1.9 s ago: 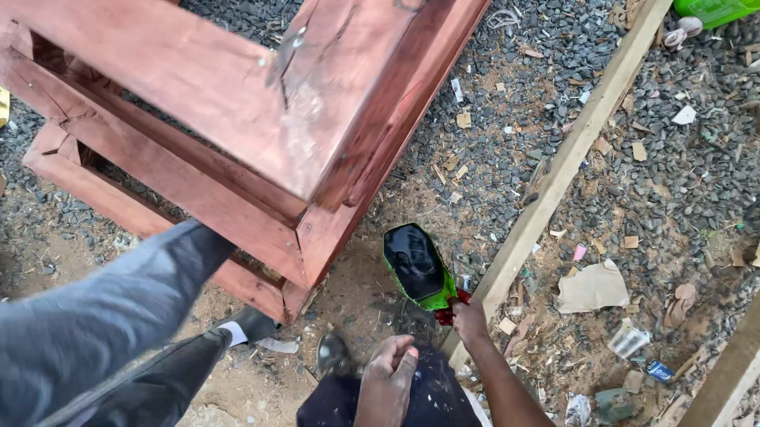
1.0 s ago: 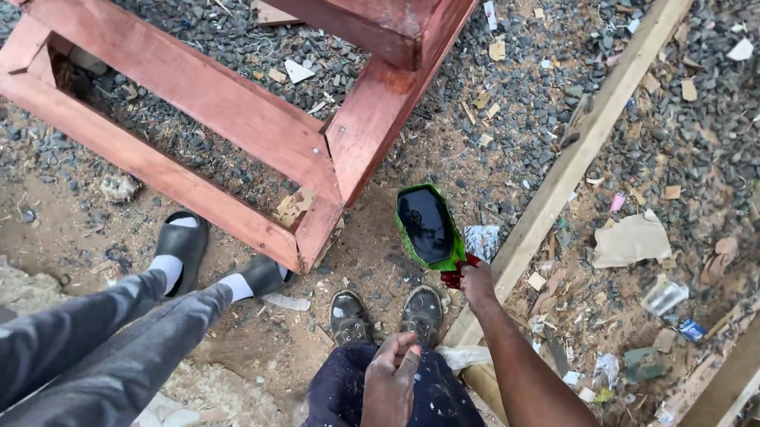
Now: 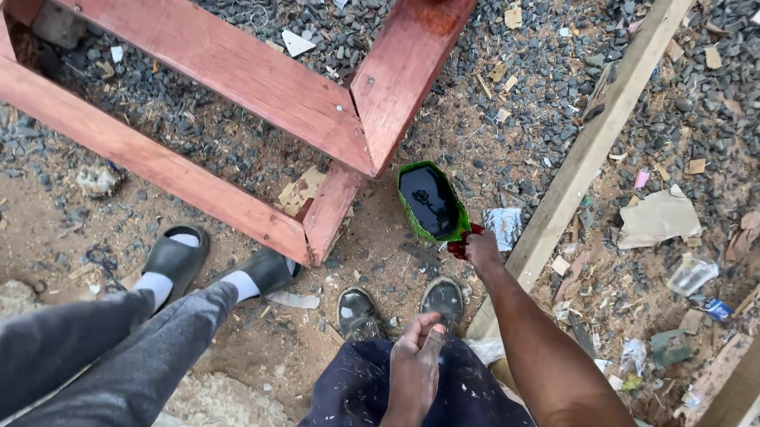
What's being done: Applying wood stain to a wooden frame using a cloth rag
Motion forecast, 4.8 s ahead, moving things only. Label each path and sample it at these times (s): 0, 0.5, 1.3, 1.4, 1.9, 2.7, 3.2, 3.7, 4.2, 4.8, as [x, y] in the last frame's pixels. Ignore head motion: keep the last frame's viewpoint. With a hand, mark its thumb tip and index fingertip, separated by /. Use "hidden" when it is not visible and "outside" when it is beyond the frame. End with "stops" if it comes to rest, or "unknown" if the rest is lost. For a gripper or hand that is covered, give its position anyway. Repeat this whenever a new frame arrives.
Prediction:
dark red stained rag: [463, 243] [468, 241] [431, 193] [432, 196] [434, 210] [434, 213] [444, 201] [436, 192] stops
left hand: [440, 328]/[443, 317] [430, 247]/[417, 237] [369, 227]/[361, 204] [365, 222]/[357, 199] [381, 203]/[367, 165] [390, 207]/[377, 165] [385, 195]/[379, 158] [378, 202]/[383, 163] [388, 189]/[379, 153] [390, 187]/[379, 150]
right hand: [465, 241]/[461, 229] [462, 231]/[459, 228] [430, 209]/[433, 207] [433, 211]/[431, 202] [435, 221]/[435, 222] [429, 206]/[438, 202] [442, 187]/[441, 192] [447, 182]/[439, 187] [443, 173]/[440, 179] [425, 183]/[436, 193]

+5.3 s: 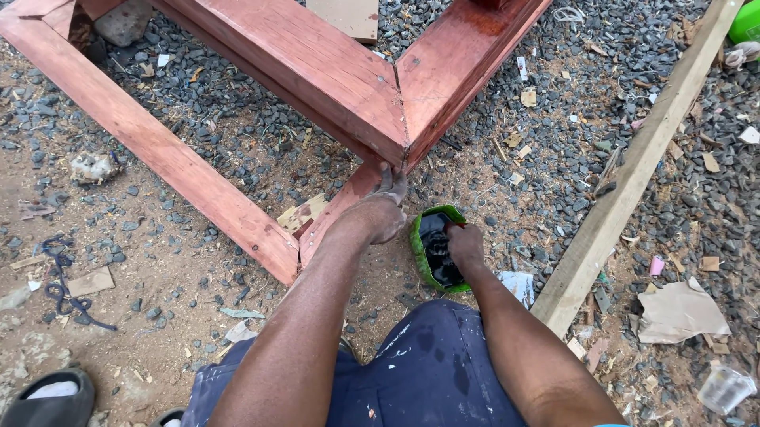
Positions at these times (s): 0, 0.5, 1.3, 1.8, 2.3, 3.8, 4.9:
dark red stained rag: [445, 241] [443, 228] [425, 185] [436, 174] [421, 194] [438, 171] [416, 212]
left hand: [400, 213]/[404, 180] [396, 213]/[402, 190] [417, 192]/[402, 185] [407, 178]/[402, 180] [414, 182]/[405, 191] [391, 183]/[392, 185] [385, 188]/[388, 195]
right hand: [447, 233]/[447, 237] [439, 231]/[442, 231] [414, 191]/[418, 174] [427, 176]/[429, 162] [416, 196]/[419, 193] [434, 175]/[435, 158] [409, 191]/[407, 191]

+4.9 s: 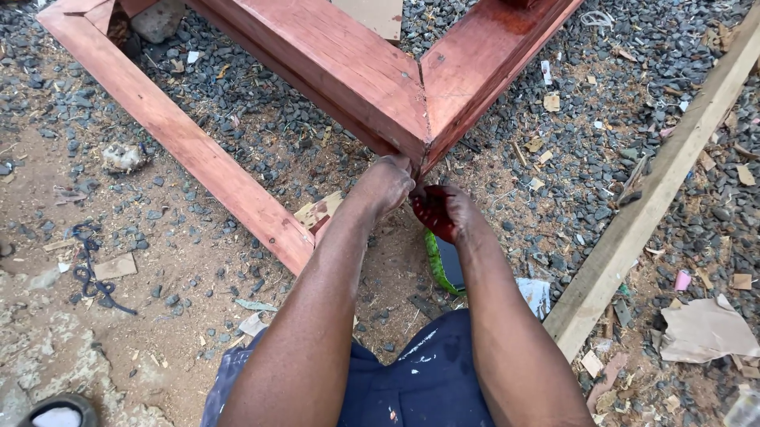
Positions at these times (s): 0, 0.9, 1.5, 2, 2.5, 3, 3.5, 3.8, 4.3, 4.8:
dark red stained rag: [432, 210] [439, 183] [438, 185] [438, 182] [434, 196] [462, 172] [449, 186] [460, 165] [477, 120] [486, 130]
left hand: [403, 184]/[405, 192] [409, 169]/[415, 173] [408, 172]/[413, 174] [410, 176]/[414, 177] [397, 173]/[412, 169] [405, 174]/[409, 175] [404, 173]/[407, 171] [402, 172]/[405, 178] [409, 179]/[415, 179] [403, 167]/[406, 172]
right hand: [426, 189]/[424, 189] [425, 181]/[428, 183] [425, 198]/[426, 183] [427, 196]/[428, 180] [422, 200]/[425, 196] [447, 183]/[457, 167] [447, 184]/[448, 169] [444, 160]/[453, 148] [465, 116]/[470, 115] [475, 127]/[490, 109]

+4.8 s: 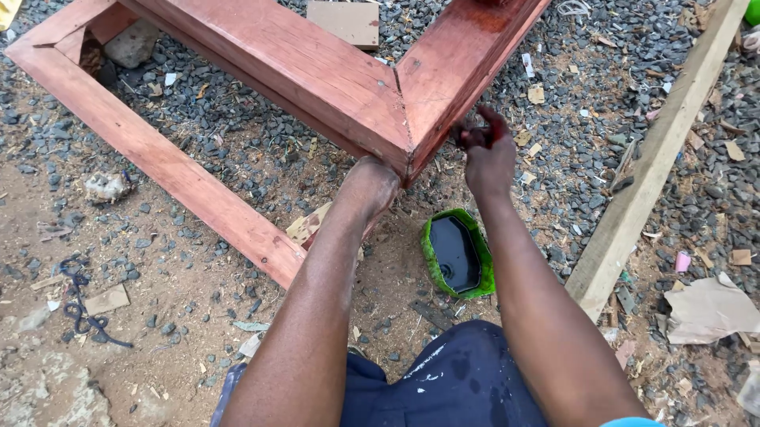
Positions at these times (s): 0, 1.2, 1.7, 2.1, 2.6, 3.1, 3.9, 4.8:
dark red stained rag: [473, 133] [416, 191] [397, 203] [454, 227] [464, 248] [493, 239] [569, 276] hidden
left hand: [392, 178]/[396, 182] [368, 179]/[375, 174] [358, 186]/[365, 180] [407, 199]/[411, 205] [450, 214]/[439, 201] [467, 206]/[457, 194] [490, 273]/[482, 260] unknown
right hand: [461, 132]/[475, 111] [415, 203]/[413, 188] [404, 206]/[407, 209] [460, 235]/[456, 233] [483, 250]/[483, 255] [495, 253]/[497, 260] [553, 266]/[545, 282] unknown

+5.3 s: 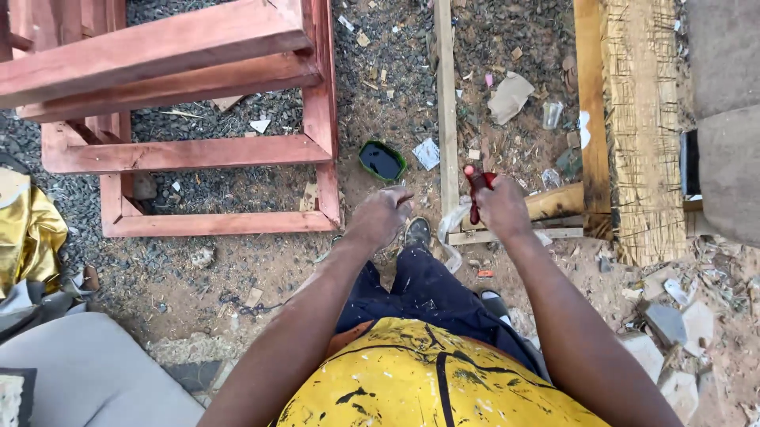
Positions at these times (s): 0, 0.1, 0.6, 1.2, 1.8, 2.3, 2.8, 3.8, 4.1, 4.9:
green cut plastic container: [382, 160] [382, 160] [382, 160] [382, 160] [384, 157] [378, 183] [334, 224] [349, 243] [344, 250] [354, 259]
dark red stained rag: [477, 190] [476, 186] [469, 170] [411, 169] [408, 171] [431, 215] [379, 216] [351, 233] stops
left hand: [411, 204]/[414, 197] [417, 204]/[418, 200] [401, 195]/[405, 202] [397, 166]/[389, 159] [372, 185]/[364, 180] [347, 188]/[342, 195] [292, 228]/[266, 197] [314, 243]/[294, 207] [309, 252]/[288, 208] [313, 258]/[296, 217]
right hand: [479, 193]/[472, 203] [470, 173]/[469, 213] [462, 169]/[458, 171] [409, 169]/[411, 159] [408, 168]/[404, 166] [425, 201]/[422, 199] [357, 219]/[359, 194] [339, 239]/[335, 232] [334, 248]/[330, 232] [363, 254]/[354, 241]

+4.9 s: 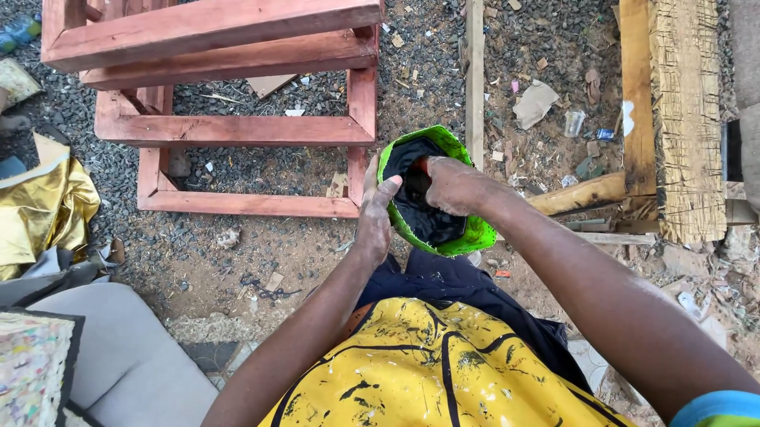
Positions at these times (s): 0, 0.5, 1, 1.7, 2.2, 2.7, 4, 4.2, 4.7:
green cut plastic container: [435, 192] [437, 186] [442, 191] [447, 176] [457, 167] [457, 173] [451, 172] [452, 173] [459, 166]
dark red stained rag: [420, 174] [417, 174] [418, 174] [421, 162] [443, 147] [435, 162] [427, 164] [427, 162] [431, 156]
left hand: [405, 180]/[382, 150] [404, 173]/[382, 146] [413, 170]/[391, 143] [411, 163]/[387, 138] [427, 156]/[399, 131] [426, 164]/[401, 137] [421, 164]/[396, 136] [418, 165]/[395, 138] [425, 162]/[399, 134]
right hand: [437, 195]/[424, 186] [420, 188]/[421, 189] [417, 182]/[422, 182] [423, 175]/[430, 178] [447, 167]/[434, 155] [445, 178]/[434, 163] [438, 181]/[430, 168] [436, 182]/[420, 165] [439, 178]/[423, 167]

